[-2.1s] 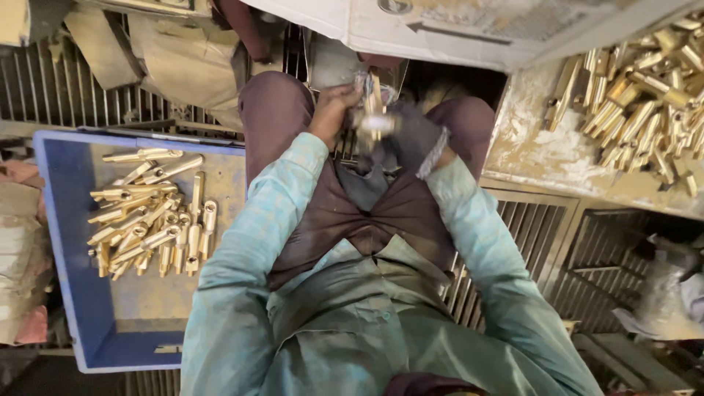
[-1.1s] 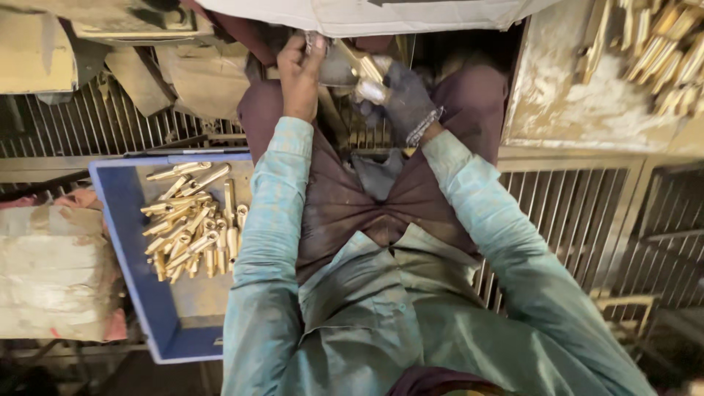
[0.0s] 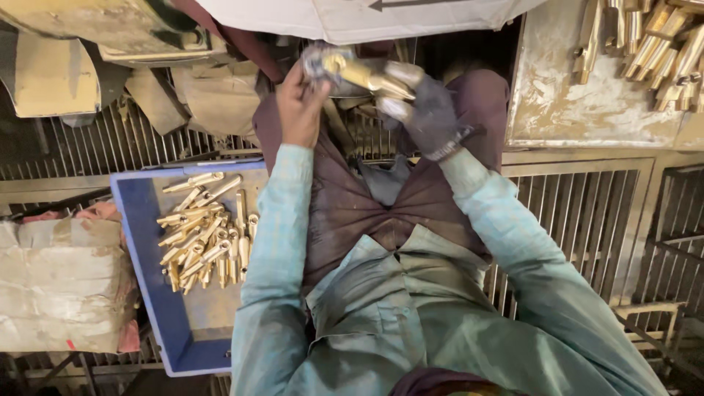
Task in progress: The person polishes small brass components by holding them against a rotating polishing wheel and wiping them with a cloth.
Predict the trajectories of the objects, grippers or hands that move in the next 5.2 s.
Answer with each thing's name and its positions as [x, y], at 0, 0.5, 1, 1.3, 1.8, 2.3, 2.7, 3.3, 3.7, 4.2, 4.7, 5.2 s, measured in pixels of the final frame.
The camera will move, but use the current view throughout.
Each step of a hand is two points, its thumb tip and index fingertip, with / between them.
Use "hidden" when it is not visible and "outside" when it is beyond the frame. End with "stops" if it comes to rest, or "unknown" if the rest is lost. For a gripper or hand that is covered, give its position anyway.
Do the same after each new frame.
brass component: [366, 77] [390, 60] [376, 70] [372, 71] [382, 61] [371, 83] [380, 91] [379, 62] [383, 61] [385, 72] [388, 84] [391, 96]
multicolored cloth rag: [322, 64] [335, 70] [338, 70] [335, 78] [334, 80] [332, 78] [338, 79] [334, 81] [331, 79] [336, 80] [335, 75] [337, 95]
left hand: [329, 84]/[318, 61] [334, 81]/[334, 67] [332, 61]/[337, 62] [332, 70]/[336, 71] [338, 95]/[330, 74] [334, 80]/[332, 68] [333, 70]/[334, 69] [337, 89]/[330, 70] [335, 86]/[330, 70] [332, 72]/[334, 73] [333, 66]/[331, 63] [333, 116]/[330, 89]
right hand: [382, 104]/[388, 71] [404, 69]/[404, 58] [407, 56]/[408, 43] [408, 66]/[408, 54] [396, 85]/[404, 74] [409, 79]/[419, 68] [411, 78]/[418, 71] [397, 83]/[399, 81] [398, 75]/[403, 74] [417, 74]/[419, 59] [421, 78]/[426, 59] [398, 123]/[407, 88]

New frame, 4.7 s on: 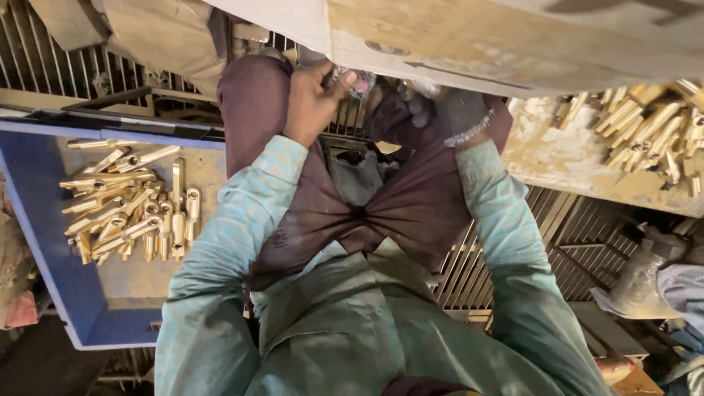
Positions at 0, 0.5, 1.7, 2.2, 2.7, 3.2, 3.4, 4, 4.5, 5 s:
brass component: [394, 79] [397, 94] [398, 55] [285, 151] [221, 161] [148, 173] stops
brass component: [572, 110] [572, 110] [572, 110] [572, 110] [572, 110] [522, 137] [499, 149] [415, 195] [390, 112] [380, 98]
multicolored cloth rag: [354, 82] [362, 119] [363, 78] [227, 194] [226, 261] [388, 165] [428, 161] [400, 173] [387, 88] [383, 81]
left hand: [355, 74]/[351, 66] [354, 143]/[353, 108] [358, 68]/[366, 63] [235, 203]/[214, 177] [214, 282]/[210, 248] [374, 171]/[383, 149] [415, 164]/[423, 148] [393, 182]/[399, 157] [375, 98]/[379, 78] [379, 83]/[379, 78]
right hand: [432, 92]/[441, 72] [430, 174]/[447, 138] [425, 92]/[429, 76] [330, 235]/[304, 207] [395, 191]/[390, 166] [592, 98]/[614, 102] [578, 93]/[599, 93] [420, 247]/[441, 200] [380, 163]/[385, 127] [362, 133]/[365, 115]

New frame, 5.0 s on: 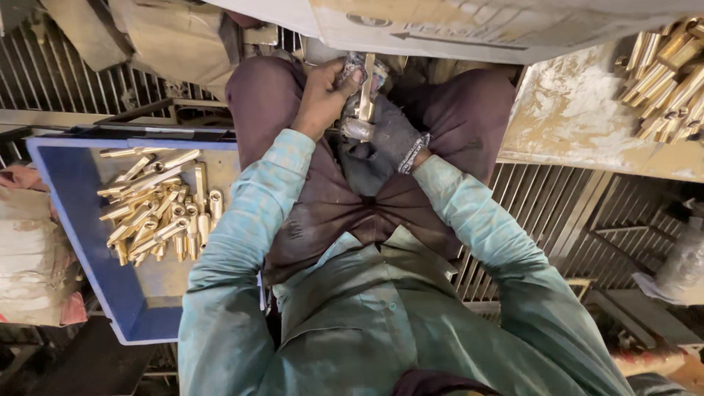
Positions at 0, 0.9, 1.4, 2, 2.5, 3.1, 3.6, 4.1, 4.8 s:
brass component: [366, 90] [386, 101] [374, 91] [375, 106] [402, 147] [370, 82] [369, 90] [366, 83] [374, 113]
multicolored cloth rag: [366, 73] [385, 82] [367, 66] [368, 80] [370, 148] [370, 65] [367, 64] [362, 65] [343, 89]
left hand: [361, 75]/[363, 70] [375, 97]/[378, 73] [361, 68]/[366, 72] [355, 85]/[366, 81] [380, 164]/[370, 133] [360, 71]/[367, 66] [360, 66]/[364, 71] [346, 64]/[358, 70] [340, 116]/[339, 86]
right hand: [348, 126]/[351, 108] [366, 150]/[364, 114] [364, 120]/[350, 111] [371, 162]/[358, 138] [384, 200]/[401, 155] [351, 123]/[350, 105] [351, 113]/[341, 106] [359, 114]/[345, 115] [410, 177]/[391, 132]

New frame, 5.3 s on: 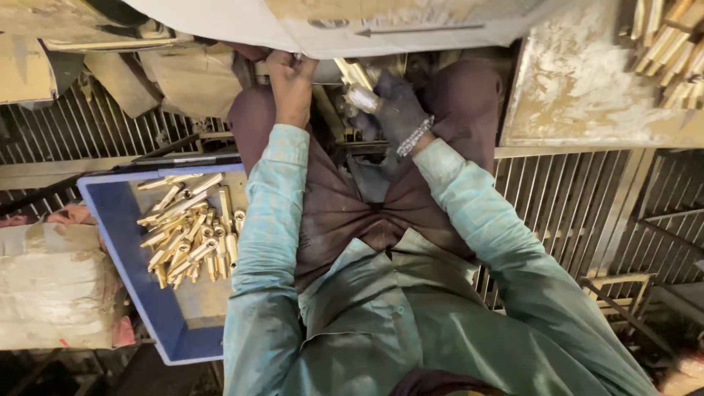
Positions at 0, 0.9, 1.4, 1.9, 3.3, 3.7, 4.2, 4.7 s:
brass component: [352, 75] [371, 101] [382, 80] [375, 71] [368, 71] [371, 68] [387, 93] [371, 72]
multicolored cloth rag: [299, 57] [329, 84] [333, 86] [339, 80] [326, 83] [330, 83] [335, 99] [329, 91]
left hand: [315, 50]/[309, 42] [335, 108]/[323, 78] [335, 94]/[336, 78] [337, 73]/[342, 72] [329, 82]/[329, 70] [329, 73]/[329, 70] [341, 120]/[331, 90] [331, 95]/[327, 80]
right hand: [351, 89]/[349, 85] [385, 134]/[393, 94] [411, 97]/[411, 72] [424, 69]/[423, 55] [417, 73]/[409, 56] [423, 63]/[420, 47] [409, 107]/[420, 71] [409, 77]/[401, 61]

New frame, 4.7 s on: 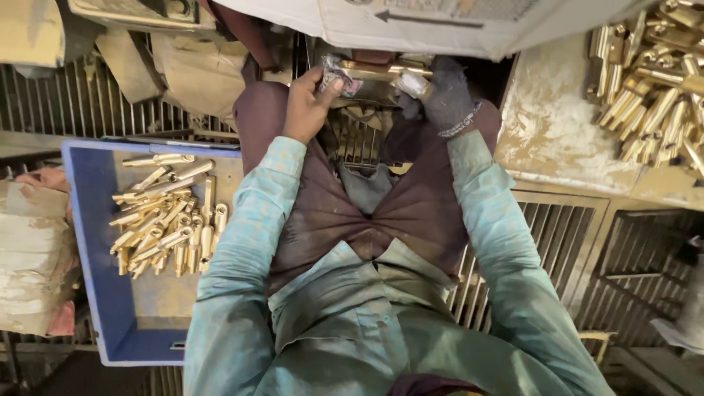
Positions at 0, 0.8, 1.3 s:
brass component: [380, 69] [382, 67] [375, 85]
left hand: [341, 82]/[339, 70] [344, 64]/[343, 57] [341, 86]/[343, 82]
right hand: [411, 81]/[406, 67] [408, 73]/[412, 62] [406, 91]/[404, 82]

